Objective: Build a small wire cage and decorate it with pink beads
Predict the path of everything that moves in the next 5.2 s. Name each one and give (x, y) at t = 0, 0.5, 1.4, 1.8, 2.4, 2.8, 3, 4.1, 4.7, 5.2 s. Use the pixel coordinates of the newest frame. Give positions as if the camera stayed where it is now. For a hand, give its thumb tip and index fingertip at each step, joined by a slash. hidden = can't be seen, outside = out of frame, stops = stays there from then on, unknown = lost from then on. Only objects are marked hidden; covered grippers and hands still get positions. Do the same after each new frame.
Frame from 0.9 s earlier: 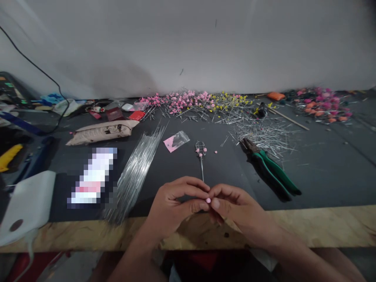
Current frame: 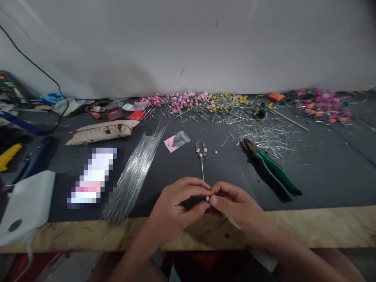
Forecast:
wire cage on a stem with pink beads: (201, 157) (201, 157) (201, 156) (196, 161) (191, 167) (191, 169) (191, 171) (194, 177) stops
small pink bead: (207, 198) (184, 176) (194, 167) (188, 167) (183, 168) (181, 172) (181, 174) (190, 175) stops
left hand: (205, 202)/(213, 197) (184, 179)/(185, 176) (194, 171)/(195, 167) (188, 170)/(190, 167) (183, 170)/(185, 168) (181, 173)/(183, 173) (182, 176)/(184, 175) (190, 177)/(192, 174) (187, 178)/(189, 172) (183, 175)/(186, 170)
right hand: (210, 199)/(209, 203) (210, 183)/(208, 181) (215, 143)/(215, 141) (212, 148)/(210, 147) (209, 166)/(204, 150) (209, 176)/(201, 156) (211, 179)/(203, 162) (212, 182)/(205, 172) (213, 181)/(205, 171) (230, 158)/(227, 150)

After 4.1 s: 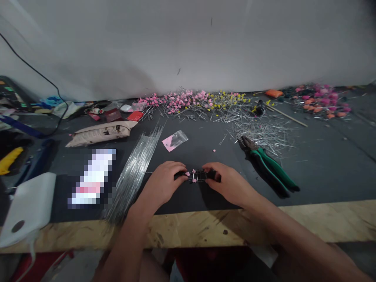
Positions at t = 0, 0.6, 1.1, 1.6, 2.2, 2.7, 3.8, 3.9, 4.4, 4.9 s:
wire cage on a stem with pink beads: (192, 175) (192, 175) (193, 174) (192, 163) (191, 164) (190, 163) (196, 161) stops
small pink bead: (187, 174) (188, 174) (190, 173) (190, 163) (190, 163) (190, 162) hidden hidden hidden hidden
left hand: (188, 176)/(190, 172) (185, 176)/(187, 170) (181, 174)/(185, 169) (185, 168)/(186, 164) (173, 177)/(186, 181) (182, 176)/(191, 179) (188, 167)/(195, 157) (188, 167)/(195, 157) (188, 166)/(194, 159) (187, 164)/(191, 156)
right hand: (210, 180)/(203, 170) (211, 179)/(203, 169) (228, 156)/(225, 148) (217, 156)/(212, 148) (218, 154)/(214, 150) (218, 154)/(214, 151) (217, 175)/(215, 158) (216, 175)/(216, 156) (213, 171)/(215, 154) (213, 175)/(215, 157)

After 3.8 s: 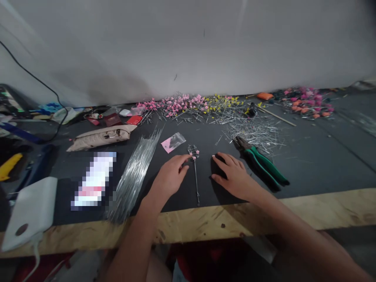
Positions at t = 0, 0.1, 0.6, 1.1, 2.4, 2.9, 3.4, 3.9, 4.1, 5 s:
small pink bead: (213, 156) hidden hidden hidden (214, 157) (218, 164) (218, 164) (218, 164) (218, 165) (215, 162)
right hand: (214, 174)/(212, 157) (213, 173)/(212, 156) (210, 170)/(211, 154) (210, 173)/(212, 157) (214, 172)/(217, 156) (221, 184)/(220, 164) (220, 181)/(220, 163) (224, 164)/(219, 159) (222, 163)/(219, 162) (219, 173)/(216, 161)

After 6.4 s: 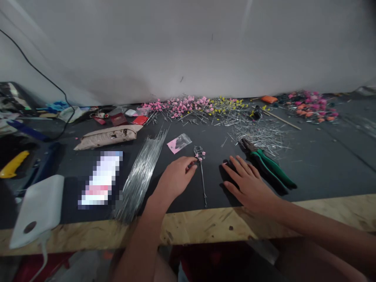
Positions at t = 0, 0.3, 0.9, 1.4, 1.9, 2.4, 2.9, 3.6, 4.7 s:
small pink bead: (224, 164) (224, 161) (224, 162) (224, 164) (224, 165) (222, 163) (210, 170) (207, 168) (178, 167)
left hand: (195, 166)/(199, 162) (195, 167)/(199, 162) (195, 167)/(199, 162) (199, 168)/(204, 165) (201, 168)/(205, 166) (200, 168)/(205, 164) (211, 173)/(215, 168) (207, 170)/(208, 169) (179, 169)/(180, 167)
right hand: (227, 183)/(223, 166) (228, 180)/(226, 163) (228, 180)/(225, 163) (228, 181)/(225, 165) (230, 170)/(227, 158) (227, 164)/(224, 164) (215, 169)/(213, 172) (215, 168)/(210, 169) (205, 175)/(199, 170)

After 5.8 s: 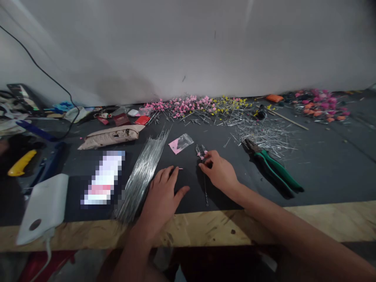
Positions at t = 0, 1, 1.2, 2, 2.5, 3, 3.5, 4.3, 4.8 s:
right hand: (202, 164)/(205, 158) (188, 180)/(184, 168) (187, 181)/(184, 169) (218, 180)/(214, 168) (226, 180)/(221, 170) (225, 180)/(221, 169) stops

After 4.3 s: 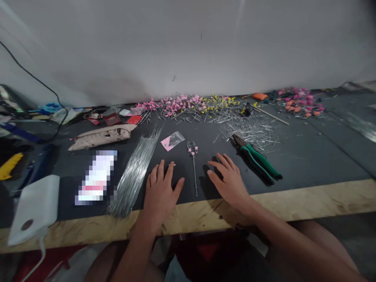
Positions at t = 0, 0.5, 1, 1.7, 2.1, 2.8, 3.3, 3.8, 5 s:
small pink bead: (174, 164) (173, 165) (170, 165) (171, 165) (171, 165) (170, 165) (167, 165) hidden (211, 183)
left hand: (181, 180)/(173, 164) (181, 179)/(171, 165) (181, 179)/(173, 164) (182, 178)/(177, 165) (182, 178)/(175, 165) (180, 177)/(169, 164) (176, 176)/(166, 165) (164, 168)/(170, 163) (209, 184)/(214, 183)

